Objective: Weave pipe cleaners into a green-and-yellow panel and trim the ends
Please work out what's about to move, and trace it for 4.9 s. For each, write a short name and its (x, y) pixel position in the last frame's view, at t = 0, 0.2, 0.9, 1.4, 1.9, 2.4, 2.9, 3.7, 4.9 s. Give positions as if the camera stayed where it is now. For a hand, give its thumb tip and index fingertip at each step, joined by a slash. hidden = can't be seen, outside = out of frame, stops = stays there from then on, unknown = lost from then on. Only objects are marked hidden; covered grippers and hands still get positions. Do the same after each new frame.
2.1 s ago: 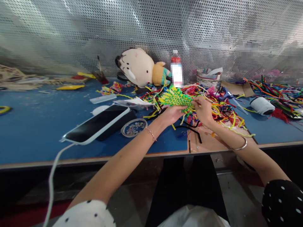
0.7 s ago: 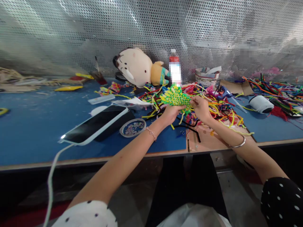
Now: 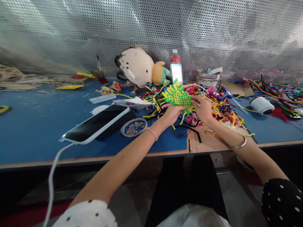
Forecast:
right hand: (191, 100)/(188, 99) (191, 100)/(188, 100) (191, 102)/(187, 102) (191, 101)/(188, 101) (191, 103)/(188, 102) (192, 102)/(190, 103) (190, 102)/(190, 105) stops

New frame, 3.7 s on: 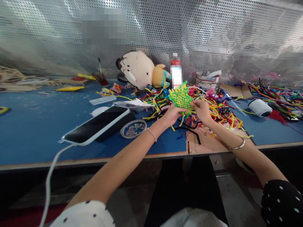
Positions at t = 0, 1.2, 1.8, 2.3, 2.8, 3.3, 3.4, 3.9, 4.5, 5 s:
left hand: (189, 111)/(187, 103) (189, 113)/(188, 104) (189, 111)/(187, 104) (189, 111)/(188, 103) (189, 111)/(187, 100) (188, 111)/(186, 103) (188, 112)/(185, 104) (187, 111)/(184, 106) (187, 111)/(184, 109) (189, 111)/(187, 107)

